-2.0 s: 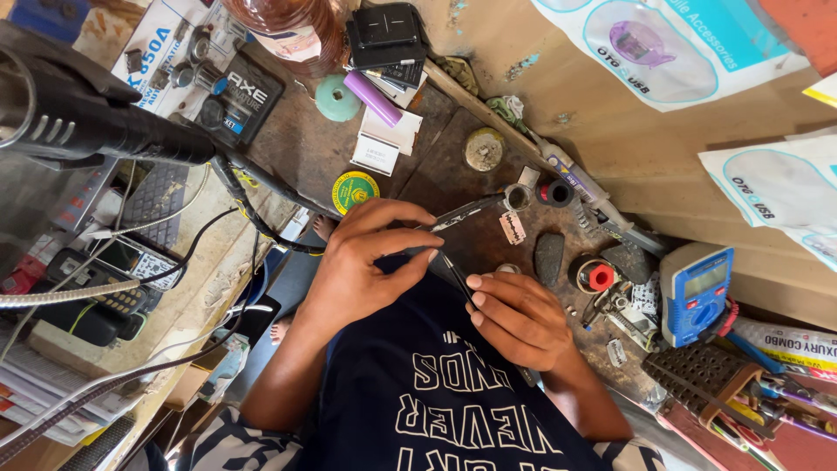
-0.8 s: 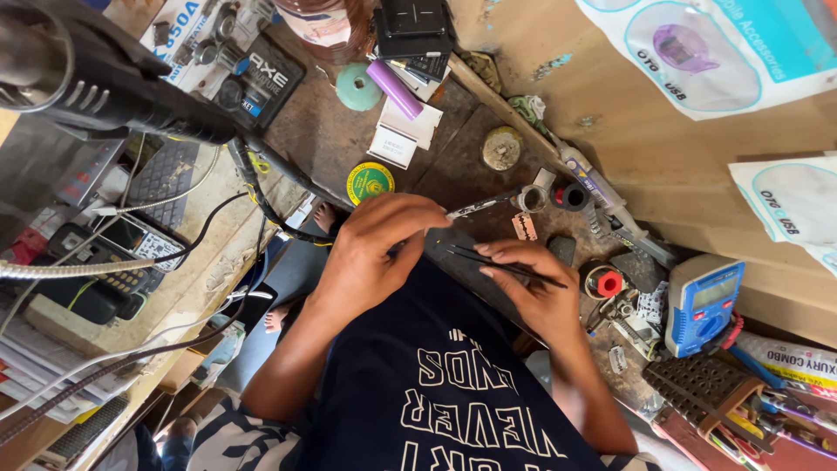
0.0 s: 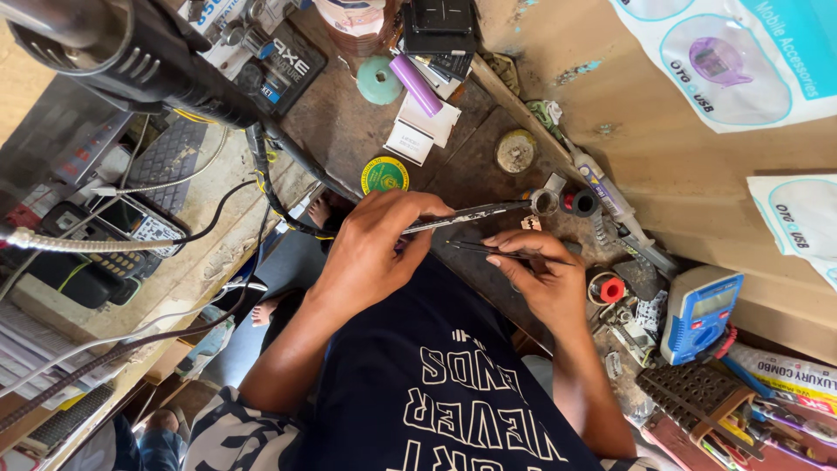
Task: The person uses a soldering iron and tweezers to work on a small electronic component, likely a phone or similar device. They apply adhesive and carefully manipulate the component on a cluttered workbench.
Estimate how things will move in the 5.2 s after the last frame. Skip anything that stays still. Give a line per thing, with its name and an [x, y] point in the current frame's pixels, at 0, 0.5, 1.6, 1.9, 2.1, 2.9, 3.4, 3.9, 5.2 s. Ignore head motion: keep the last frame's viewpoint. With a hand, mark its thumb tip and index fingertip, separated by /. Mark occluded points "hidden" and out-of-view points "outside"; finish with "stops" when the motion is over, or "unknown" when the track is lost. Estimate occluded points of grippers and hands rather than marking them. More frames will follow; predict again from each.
thin dark smartphone: [458, 217] [461, 217] [458, 216] [458, 217] [458, 217] [456, 218] [457, 217] [458, 219] [459, 244]
black tweezers: [510, 254] [504, 263] [518, 260] [524, 281] [505, 309] [487, 300] [486, 303] [496, 303] [563, 310]
left hand: [430, 232]/[439, 210] [431, 233]/[438, 213] [430, 230]/[436, 219] [429, 231]/[435, 220] [427, 230]/[433, 221] [422, 231]/[432, 220] [424, 232]/[434, 221] [425, 231]/[434, 220] [428, 246]/[445, 236]
right hand: [496, 262]/[506, 247] [487, 268]/[500, 257] [509, 271]/[521, 258] [500, 278]/[515, 270] [482, 289]/[496, 290] [466, 290]/[471, 292] [472, 288]/[480, 289] [476, 287]/[484, 287] [523, 291]/[531, 285]

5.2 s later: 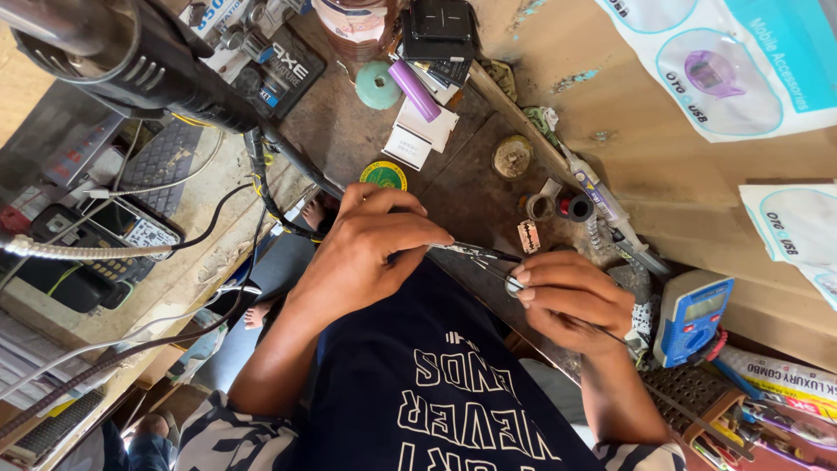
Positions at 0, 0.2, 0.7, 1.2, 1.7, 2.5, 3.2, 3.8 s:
black tweezers: [560, 311] [563, 310] [562, 305] [570, 301] [544, 284] [538, 296] [538, 294] [540, 284]
left hand: [427, 249]/[444, 239] [427, 250]/[445, 240] [427, 249]/[445, 240] [425, 249]/[443, 239] [445, 260]/[447, 241] [440, 270]/[453, 255] stops
right hand: [521, 293]/[528, 287] [517, 289]/[524, 284] [515, 283]/[523, 280] [530, 288]/[541, 280] [514, 276]/[535, 265] [504, 285]/[519, 273] [504, 285]/[521, 272] [516, 283]/[527, 266]

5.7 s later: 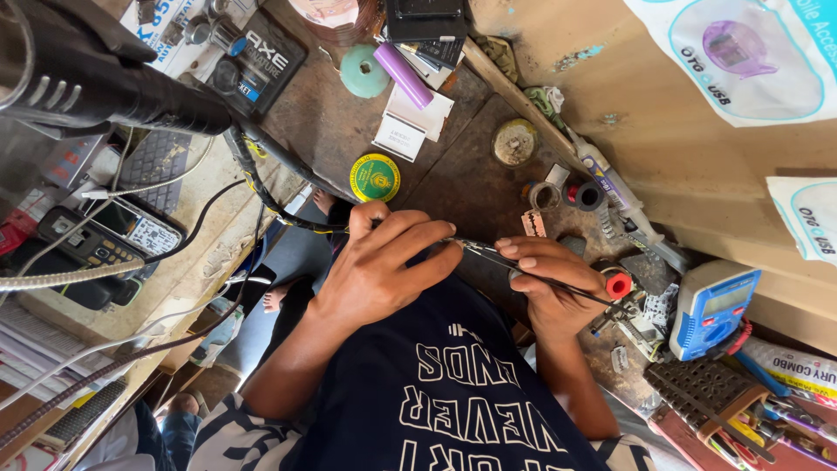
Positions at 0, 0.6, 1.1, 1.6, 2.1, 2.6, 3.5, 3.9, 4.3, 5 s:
thin dark smartphone: [454, 241] [453, 241] [453, 241] [457, 241] [460, 241] [455, 236] [470, 217] [463, 232] [457, 239] [454, 244]
black tweezers: [541, 277] [542, 277] [542, 277] [633, 272] [546, 217] hidden hidden hidden [508, 214] [508, 214]
soldering iron with green grip: hidden hidden hidden hidden hidden hidden hidden [744, 346] [592, 335] [535, 337]
left hand: [442, 267]/[455, 253] [442, 266]/[455, 251] [442, 267]/[454, 252] [438, 259]/[454, 244] [445, 250]/[451, 240] [449, 242]/[456, 232] [461, 212]/[461, 207] [446, 237]/[448, 233] [440, 250]/[448, 240] [450, 253]/[447, 245]
right hand: [514, 286]/[525, 262] [514, 285]/[525, 262] [513, 283]/[526, 262] [613, 278]/[627, 252] [531, 220]/[542, 197] [531, 201]/[537, 183] unknown

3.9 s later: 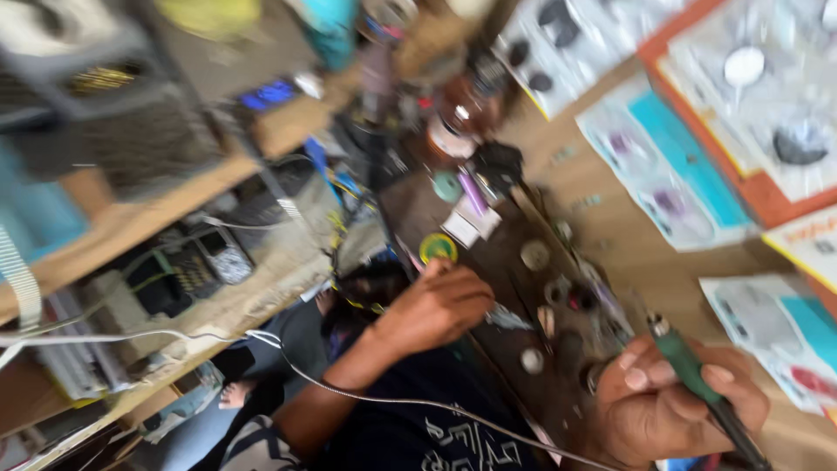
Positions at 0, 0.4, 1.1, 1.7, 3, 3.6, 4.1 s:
soldering iron with green grip: [706, 390] [593, 421] [550, 406] [540, 409] stops
right hand: [699, 400]/[714, 370] [577, 410]/[587, 396] [530, 386]/[529, 372] [522, 388]/[519, 375] stops

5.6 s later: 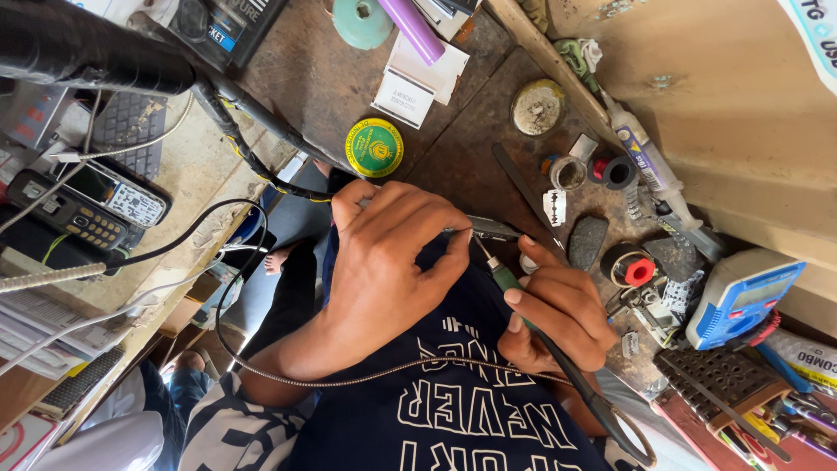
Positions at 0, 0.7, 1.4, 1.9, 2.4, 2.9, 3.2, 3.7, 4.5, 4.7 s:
thin dark smartphone: [471, 224] [464, 230] [468, 236] [469, 238] [469, 239] [470, 239] [471, 238] [470, 237] [455, 216] [452, 219]
soldering iron with green grip: [538, 330] [541, 333] [582, 318] [592, 304] [610, 290] [616, 281] [617, 281] [622, 284] [557, 262] [561, 258]
right hand: [511, 304]/[511, 290] [517, 308]/[514, 294] [537, 290]/[533, 274] [544, 297]/[536, 271] [549, 282]/[541, 261] [558, 281]/[545, 255] [556, 279]/[546, 254] [572, 286]/[561, 261] [512, 228]/[537, 216] [510, 233]/[541, 229]

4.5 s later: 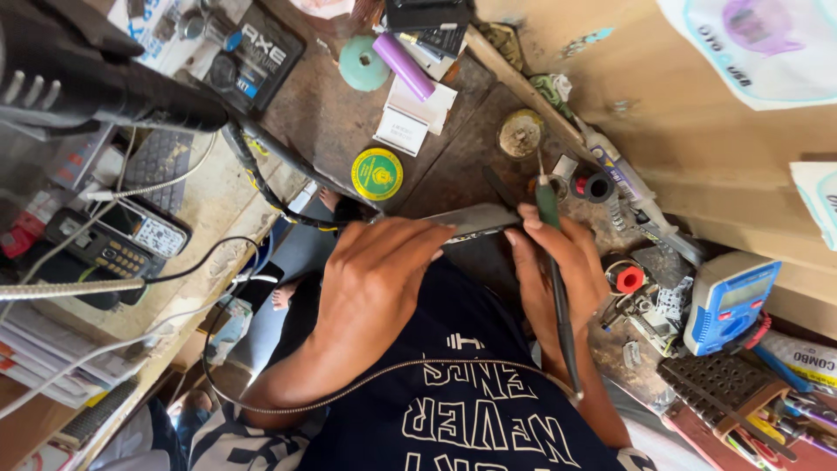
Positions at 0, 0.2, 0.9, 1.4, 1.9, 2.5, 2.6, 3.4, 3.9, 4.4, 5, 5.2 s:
thin dark smartphone: [455, 226] [452, 229] [449, 229] [446, 225] [432, 285] [445, 316] [446, 316] [446, 319] [447, 319] [447, 318] [442, 314] [441, 310]
soldering iron with green grip: [556, 268] [560, 264] [523, 285] [515, 288] [525, 330] [532, 336] [532, 337] [531, 337] [530, 336] [531, 336] [527, 332] [536, 328]
left hand: [434, 256]/[446, 232] [437, 257]/[441, 232] [461, 276]/[451, 235] [439, 254]/[412, 180] [449, 289]/[446, 222] [457, 334]/[455, 275] [457, 334]/[457, 275] [462, 337]/[460, 281] [461, 334]/[462, 285] [462, 335]/[461, 280] [453, 324]/[456, 270] [446, 320]/[448, 263]
right hand: [511, 238]/[533, 224] [509, 243]/[537, 236] [473, 267]/[506, 248] [458, 276]/[496, 253] [461, 337]/[506, 304] [471, 345]/[513, 308] [472, 344]/[514, 308] [471, 347]/[514, 307] [472, 344]/[513, 307] [476, 344]/[514, 307] [475, 336]/[508, 302] [491, 325]/[518, 298]

